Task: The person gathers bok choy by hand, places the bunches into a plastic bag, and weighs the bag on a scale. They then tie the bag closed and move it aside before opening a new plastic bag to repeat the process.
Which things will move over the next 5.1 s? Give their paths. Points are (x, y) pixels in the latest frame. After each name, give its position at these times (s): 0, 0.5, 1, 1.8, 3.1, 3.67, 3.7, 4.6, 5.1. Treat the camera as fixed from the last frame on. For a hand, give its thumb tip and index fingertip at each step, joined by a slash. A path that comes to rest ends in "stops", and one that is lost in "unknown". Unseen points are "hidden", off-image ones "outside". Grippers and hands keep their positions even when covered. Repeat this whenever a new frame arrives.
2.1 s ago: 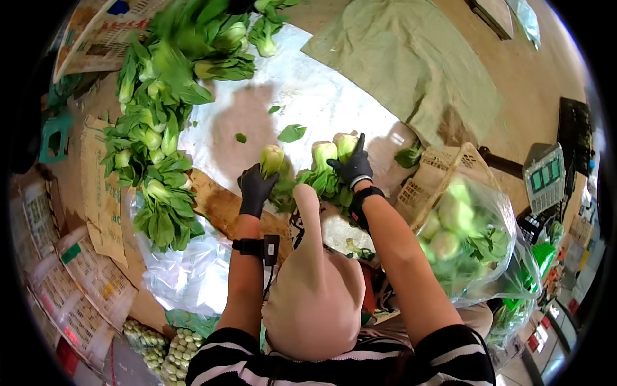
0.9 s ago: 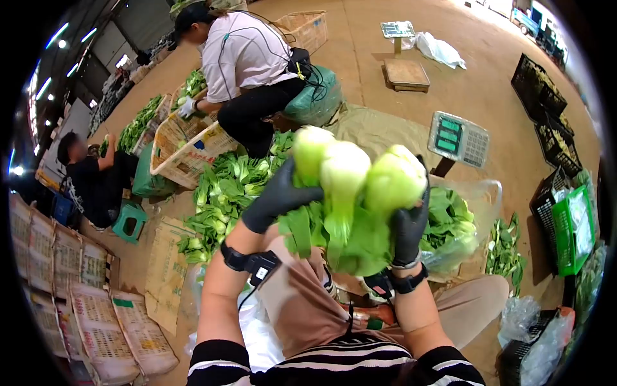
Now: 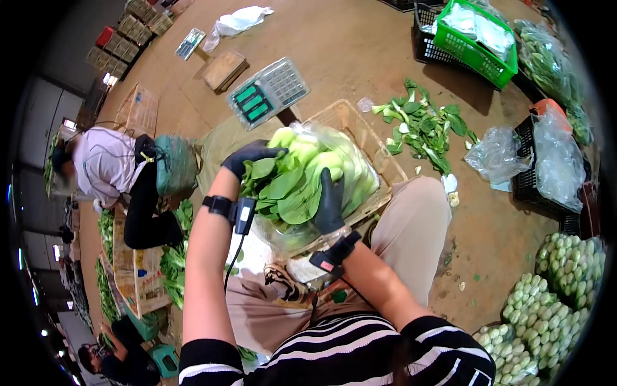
clear plastic bag: (323, 183) (323, 183) (294, 185) (294, 174) (295, 186) (299, 194) (303, 189) (306, 171) (306, 171)
bunch of bok choy: (294, 179) (315, 163) (299, 165) (317, 156) (314, 158) (307, 161) stops
bunch of bok choy: (222, 271) (222, 271) (222, 271) (222, 271) (222, 271) (222, 271) (222, 271) (221, 269) (252, 239)
left hand: (284, 147)/(286, 149) (312, 146)/(304, 126) (321, 175)/(302, 137) (320, 152)/(308, 127) (325, 152)/(311, 141) (297, 183)/(278, 165) (280, 203)/(264, 186) (213, 276)/(206, 282) (223, 252)/(219, 244)
right hand: (325, 168)/(325, 158) (328, 166)/(353, 149) (314, 142)/(326, 125) (303, 96)/(297, 106) (297, 97)/(294, 108) (277, 108)/(277, 115) (284, 108)/(285, 109) (183, 279)/(186, 281) (222, 240)/(227, 239)

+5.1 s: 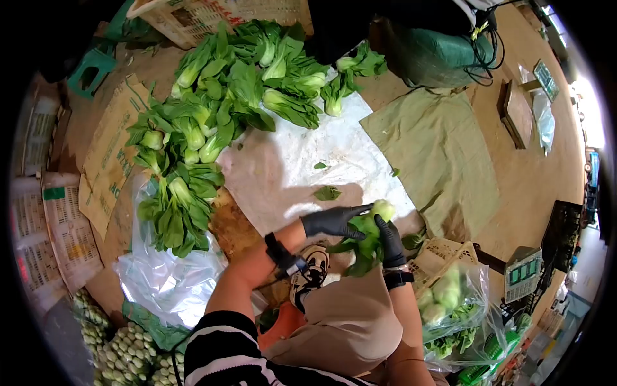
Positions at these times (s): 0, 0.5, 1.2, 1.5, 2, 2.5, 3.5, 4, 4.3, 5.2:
bunch of bok choy: (369, 234) (355, 244) (365, 227) (364, 239) (381, 230) (377, 234) (380, 208) (483, 378) (468, 348) (447, 314)
left hand: (358, 218)/(364, 196) (308, 110)/(303, 90) (362, 174)/(357, 179) (342, 108)/(334, 87) (353, 207)/(367, 205) (316, 145)/(288, 125) (348, 212)/(352, 188) outside/(514, 376) (480, 371)/(493, 357) (452, 329)/(472, 319)
right hand: (380, 218)/(374, 210) (362, 226)/(360, 219) (365, 216)/(384, 199) (365, 229)/(383, 211) (383, 219)/(411, 208) (380, 223)/(408, 212) (429, 289)/(486, 226) outside/(501, 378) (472, 360)/(469, 353) (434, 347)/(441, 343)

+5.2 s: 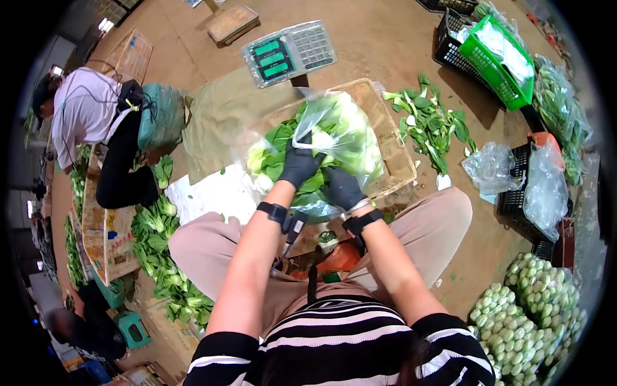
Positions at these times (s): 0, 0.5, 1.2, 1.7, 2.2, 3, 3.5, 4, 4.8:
clear plastic bag: (316, 154) (303, 161) (311, 156) (310, 158) (310, 160) (306, 168) (309, 158) stops
bunch of bok choy: (304, 154) (304, 160) (311, 156) (298, 167) (292, 162) (294, 154) (301, 156) stops
left hand: (323, 150)/(313, 124) (318, 164)/(309, 137) (317, 162)/(326, 141) (252, 136)/(249, 146) (223, 152)/(235, 151) (206, 160)/(218, 157) (180, 225)/(173, 206) (210, 295)/(210, 296) (201, 281)/(202, 277)
right hand: (325, 181)/(325, 169) (331, 112)/(333, 113) (367, 54)/(357, 61) (319, 169)/(302, 144) (302, 137)/(297, 132) (302, 159)/(272, 147) (300, 164)/(277, 139) (226, 265)/(212, 250) (247, 192)/(243, 187)

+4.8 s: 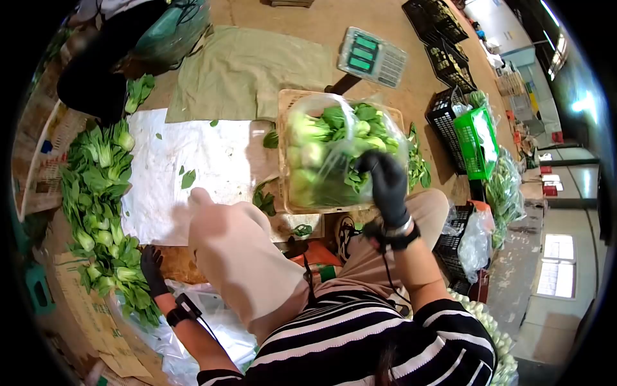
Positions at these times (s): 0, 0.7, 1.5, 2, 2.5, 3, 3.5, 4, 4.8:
large bok choy head: hidden (389, 143) (443, 122) (456, 130) (383, 125) (422, 106) (467, 125) (210, 181) (181, 219)
small bok choy head: hidden hidden (405, 146) (372, 126) (143, 166) (218, 231) (357, 149) hidden hidden
left hand: (147, 249)/(148, 244) (250, 236)/(239, 201) (404, 174)/(402, 163) (368, 128)/(374, 107) (101, 183)/(102, 120) (223, 264)/(201, 208) (360, 149)/(362, 122) (273, 184)/(259, 146) (180, 225)/(170, 220)
right hand: (370, 160)/(363, 153) (404, 146)/(406, 135) (432, 145)/(432, 128) (448, 151)/(442, 136) (392, 145)/(401, 123) (415, 139)/(425, 122) (454, 150)/(453, 133) (411, 202)/(430, 166) (391, 146)/(390, 137)

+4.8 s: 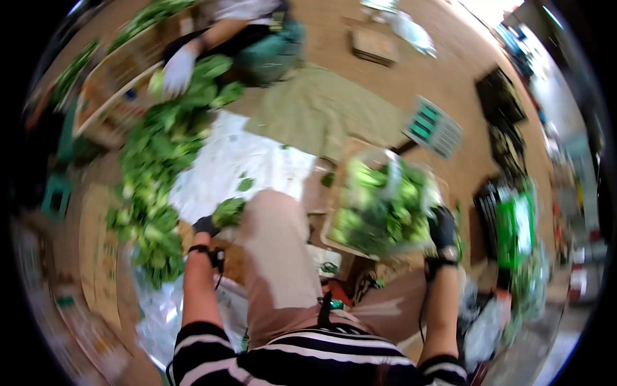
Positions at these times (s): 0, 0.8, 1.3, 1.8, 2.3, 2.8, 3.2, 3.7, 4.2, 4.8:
clear plastic bag: (386, 203) (393, 211) (436, 201) (411, 211) (411, 203) (400, 214) (400, 215) (396, 208) (384, 206) (394, 208)
bunch of bok choy: (397, 201) (403, 205) (457, 200) (417, 212) (419, 202) hidden hidden hidden hidden hidden
left hand: (224, 218)/(216, 210) (374, 151)/(388, 161) (466, 129)/(465, 129) (410, 201)/(424, 187) (419, 180)/(426, 170) (435, 198)/(428, 194) (436, 197)/(430, 193) (413, 174)/(416, 171) (383, 165)/(372, 160) (422, 164)/(407, 163)
right hand: (428, 209)/(429, 201) (480, 203)/(473, 200) (524, 211)/(522, 196) (471, 242)/(469, 227) (479, 203)/(479, 187) (421, 200)/(435, 175) (421, 197)/(419, 187) (435, 201)/(435, 194) (427, 222)/(420, 232) (429, 224)/(421, 235)

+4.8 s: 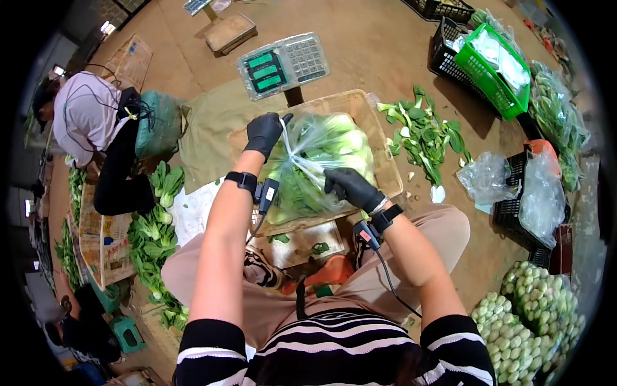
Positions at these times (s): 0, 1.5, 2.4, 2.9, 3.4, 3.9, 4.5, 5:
clear plastic bag: (316, 164) (297, 178) (309, 170) (321, 165) (327, 159) (340, 169) (331, 163) (345, 176)
left hand: (286, 112)/(275, 125) (297, 152)/(299, 145) (287, 128)/(285, 132) (285, 114)/(288, 109) (274, 149)/(270, 151) (277, 145)/(281, 142) (268, 168)/(273, 160) (269, 195)/(269, 184)
right hand: (324, 171)/(327, 187) (297, 149)/(276, 137) (317, 137)/(311, 131) (314, 169)/(309, 172) (302, 191)/(301, 188) (300, 165)/(293, 162) (269, 170)/(266, 166) (295, 170)/(290, 170)

